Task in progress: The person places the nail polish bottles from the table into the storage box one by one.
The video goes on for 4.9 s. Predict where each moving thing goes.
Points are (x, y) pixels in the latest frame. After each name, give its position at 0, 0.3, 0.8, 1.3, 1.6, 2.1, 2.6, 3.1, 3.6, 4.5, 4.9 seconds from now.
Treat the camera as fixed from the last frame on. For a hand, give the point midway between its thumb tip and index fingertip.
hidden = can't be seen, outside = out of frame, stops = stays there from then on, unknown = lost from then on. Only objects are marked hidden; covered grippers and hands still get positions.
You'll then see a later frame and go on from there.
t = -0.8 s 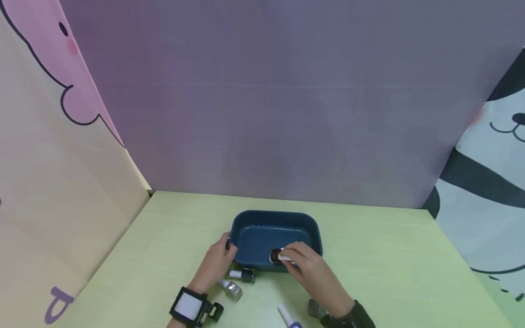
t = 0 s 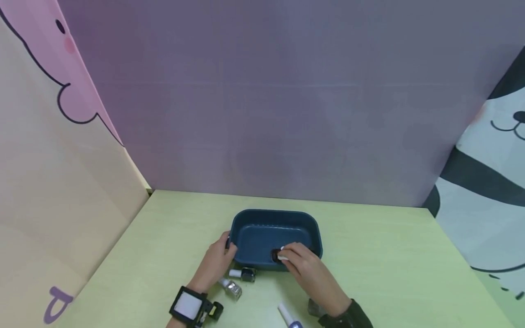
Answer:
right hand: (281, 260) (281, 261) (282, 261) (281, 262) (280, 261) (278, 261) (278, 260) (277, 264) (279, 264) (284, 297) (291, 310)

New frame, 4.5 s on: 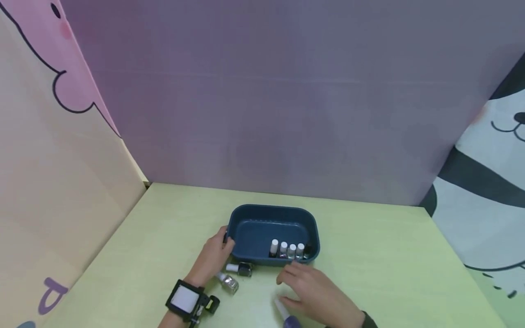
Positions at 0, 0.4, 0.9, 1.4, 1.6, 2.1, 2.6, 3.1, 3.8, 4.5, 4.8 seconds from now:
purple nail polish bottle with white cap: (287, 315) (287, 315) (287, 315) (287, 315) (286, 315) (285, 315) (288, 309) (290, 311) (291, 305) (297, 294) (299, 286)
right hand: (281, 293) (287, 306) (289, 308) (285, 315) (285, 317) (284, 317) (284, 312) (290, 314) (290, 307) (298, 297) (301, 288)

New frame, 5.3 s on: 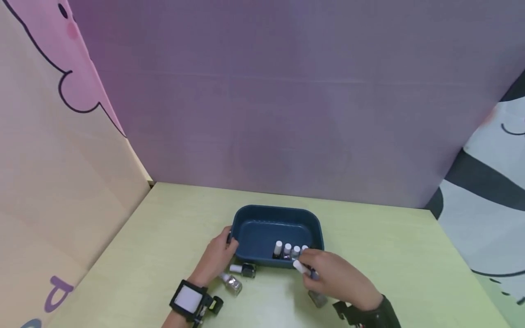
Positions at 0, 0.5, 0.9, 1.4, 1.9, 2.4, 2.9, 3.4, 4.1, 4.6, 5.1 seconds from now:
purple nail polish bottle with white cap: (308, 272) (311, 266) (315, 260) (319, 248) (320, 241) (319, 241) (317, 240) (315, 245) stops
right hand: (306, 274) (310, 269) (312, 262) (316, 249) (317, 241) (316, 241) (314, 241) (311, 245) stops

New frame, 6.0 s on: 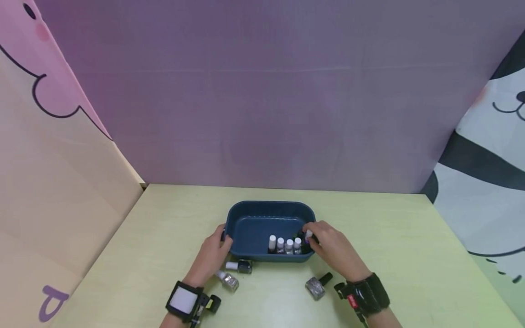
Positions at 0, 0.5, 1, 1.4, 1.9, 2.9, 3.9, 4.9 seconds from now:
right hand: (307, 237) (307, 233) (306, 228) (306, 227) (307, 228) (300, 258) (308, 293) (313, 291)

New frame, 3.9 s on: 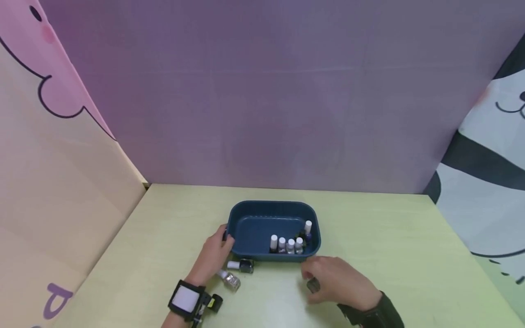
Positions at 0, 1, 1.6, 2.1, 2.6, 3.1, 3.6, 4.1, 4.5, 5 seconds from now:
grey glitter nail polish bottle with black cap: (315, 285) (315, 285) (310, 294) (312, 292) (314, 289) (315, 288) (314, 285) (314, 285) (314, 280) (313, 275)
right hand: (309, 292) (314, 290) (308, 302) (311, 297) (311, 294) (314, 291) (311, 292) (312, 290) (311, 282) (311, 278)

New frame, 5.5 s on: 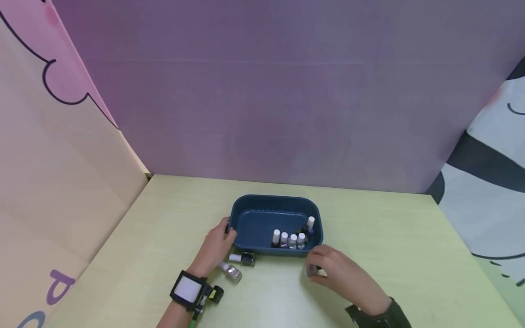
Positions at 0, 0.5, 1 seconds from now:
grey glitter nail polish bottle with black cap: (313, 269) (313, 263) (307, 253)
right hand: (310, 275) (309, 271) (305, 260)

